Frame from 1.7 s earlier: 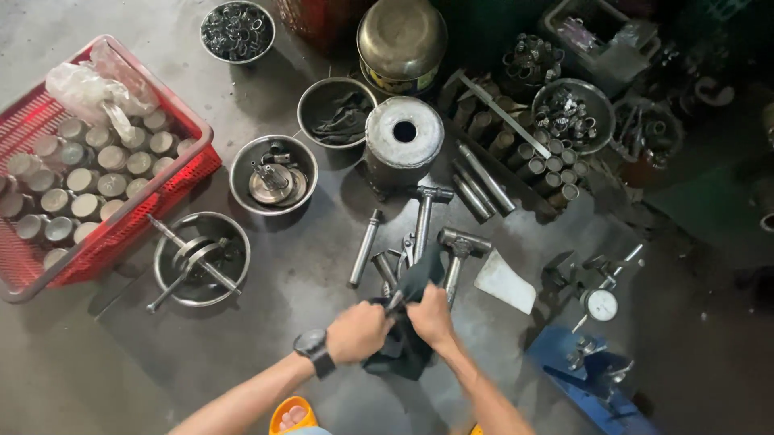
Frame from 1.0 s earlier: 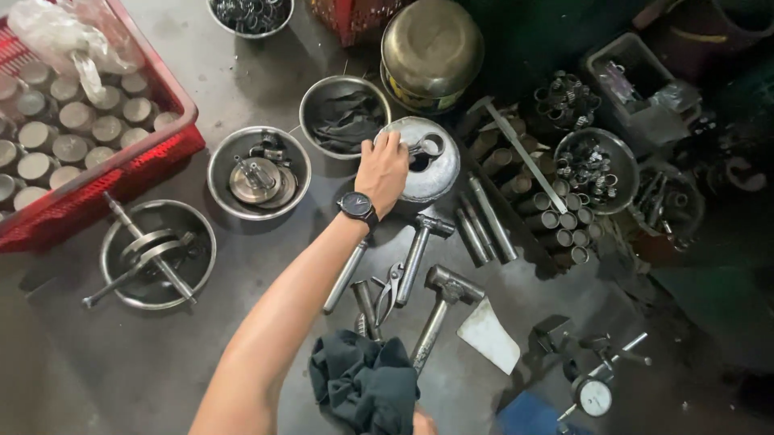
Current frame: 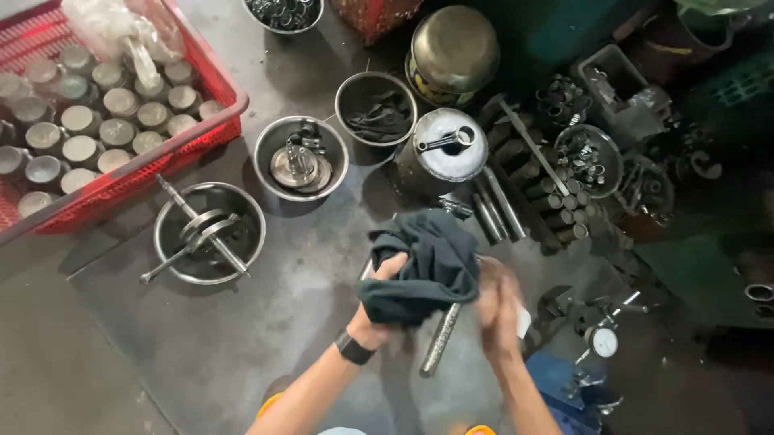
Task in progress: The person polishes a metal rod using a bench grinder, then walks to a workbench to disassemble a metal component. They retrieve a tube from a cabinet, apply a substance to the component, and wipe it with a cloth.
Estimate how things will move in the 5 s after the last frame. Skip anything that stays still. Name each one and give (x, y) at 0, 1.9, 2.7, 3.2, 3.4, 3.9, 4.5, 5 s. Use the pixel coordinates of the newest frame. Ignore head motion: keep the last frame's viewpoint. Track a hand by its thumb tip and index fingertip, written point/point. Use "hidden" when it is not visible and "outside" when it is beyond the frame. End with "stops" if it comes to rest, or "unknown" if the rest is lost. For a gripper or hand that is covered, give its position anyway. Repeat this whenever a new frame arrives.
dark cloth: (423, 266) (376, 82) outside hidden hidden hidden hidden hidden
left hand: (406, 257)/(422, 255) (385, 120)/(368, 83) outside unknown

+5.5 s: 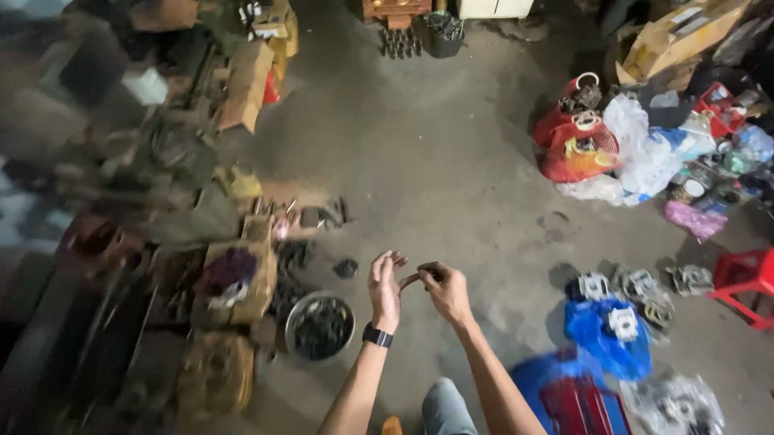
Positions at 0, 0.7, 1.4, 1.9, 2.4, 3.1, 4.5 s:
left hand: (386, 261)/(391, 251) (364, 43)/(359, 44) outside outside outside outside outside
right hand: (423, 272)/(421, 268) (382, 54)/(378, 51) outside outside outside outside outside

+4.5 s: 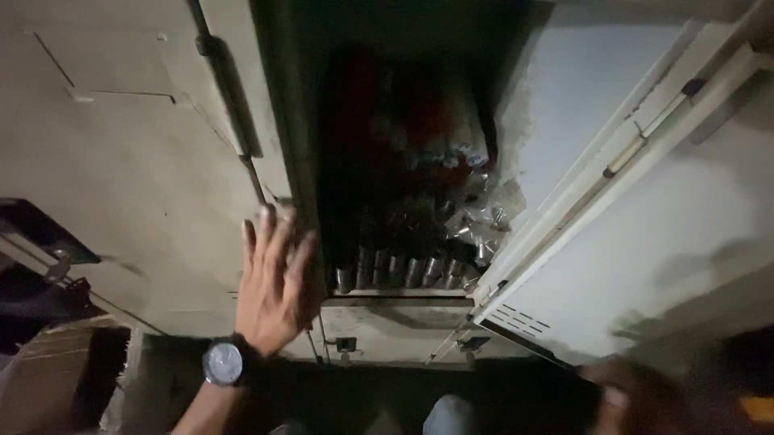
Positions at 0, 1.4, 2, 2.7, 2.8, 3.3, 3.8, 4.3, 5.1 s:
grey metal locker door: (653, 266) (718, 232) (718, 232) (718, 232) (718, 232) (718, 232) (718, 232) (571, 289) hidden
pale translucent plastic tube: hidden (473, 129) (462, 97) (493, 281) (490, 321) (485, 408) (425, 432) outside hidden
left hand: (317, 276)/(313, 237) (312, 248)/(308, 220) (315, 249)/(306, 221) (368, 350)/(354, 316) (381, 352)/(360, 316) (375, 396)/(384, 356) outside unknown
right hand: (595, 378)/(582, 373) (472, 86)/(468, 90) (481, 91)/(453, 87) (571, 345)/(521, 329) (582, 371)/(526, 355) (566, 400)/(522, 401) unknown

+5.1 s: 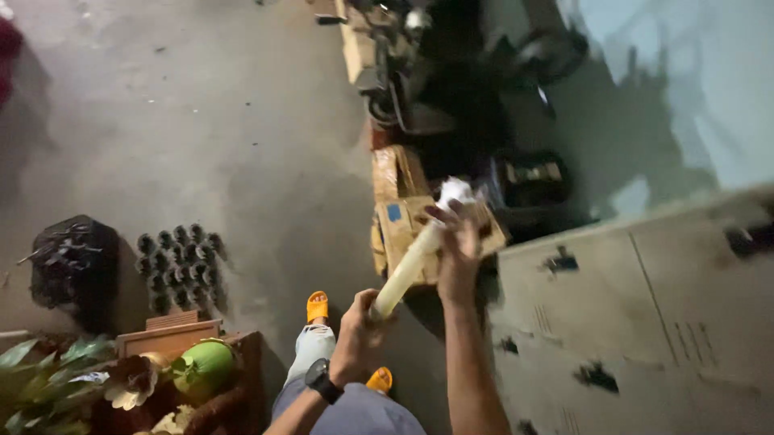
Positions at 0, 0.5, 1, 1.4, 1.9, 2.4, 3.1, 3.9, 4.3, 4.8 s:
pale translucent plastic tube: (411, 263) (210, 149) (192, 3) outside outside outside outside outside outside outside
left hand: (390, 316)/(381, 295) (226, 196)/(229, 195) outside outside outside outside outside outside outside outside
right hand: (446, 225)/(447, 206) outside (185, 5)/(184, 23) outside outside outside outside outside outside outside

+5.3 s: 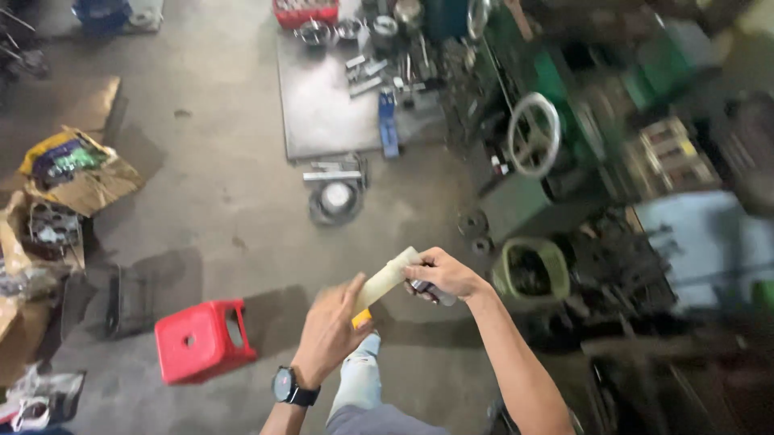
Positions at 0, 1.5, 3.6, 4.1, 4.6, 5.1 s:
pale translucent plastic tube: (381, 283) (360, 91) outside stops
short steel pin: (435, 294) outside (355, 55) (390, 24) (384, 25) (384, 25)
left hand: (379, 319)/(359, 277) outside unknown
right hand: (408, 268)/(403, 276) outside (352, 58)/(354, 59) (387, 29)/(393, 29) (384, 28)/(388, 29) (347, 33)/(350, 33)

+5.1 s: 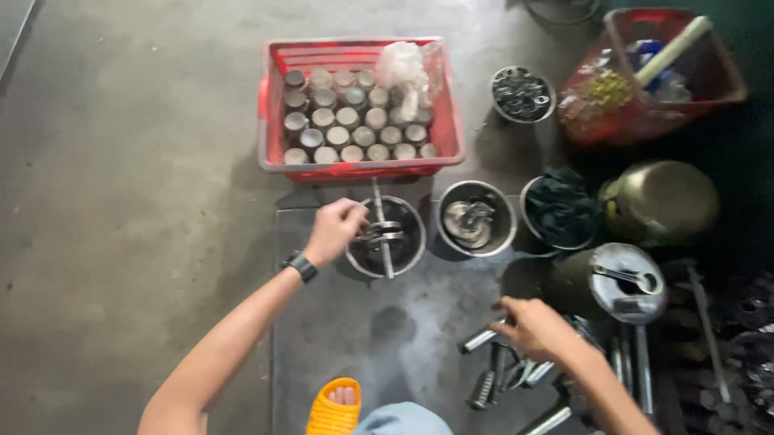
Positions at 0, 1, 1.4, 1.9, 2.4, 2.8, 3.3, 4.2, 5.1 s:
small parts jar: (311, 140) (311, 140) (311, 140) (311, 140) (311, 140) (310, 140) (310, 116) (459, 342) (451, 317)
round grey jar lid: (311, 138) (311, 138) (311, 138) (311, 138) (311, 138) (309, 138) (304, 118) (468, 331) (496, 319)
left hand: (364, 211)/(366, 216) (359, 143)/(365, 129) (360, 150)/(363, 143) (303, 143)/(304, 129) (294, 143)/(294, 129) (311, 144)/(316, 132) (315, 140)/(305, 105) (461, 356)/(465, 316) (451, 340)/(458, 304)
right hand: (493, 318)/(496, 301) (410, 144)/(422, 155) (414, 146)/(421, 153) (417, 146)/(423, 153) (417, 146)/(423, 153) (417, 144)/(422, 151) (416, 143)/(424, 142) (457, 336)/(484, 331) (486, 333)/(499, 303)

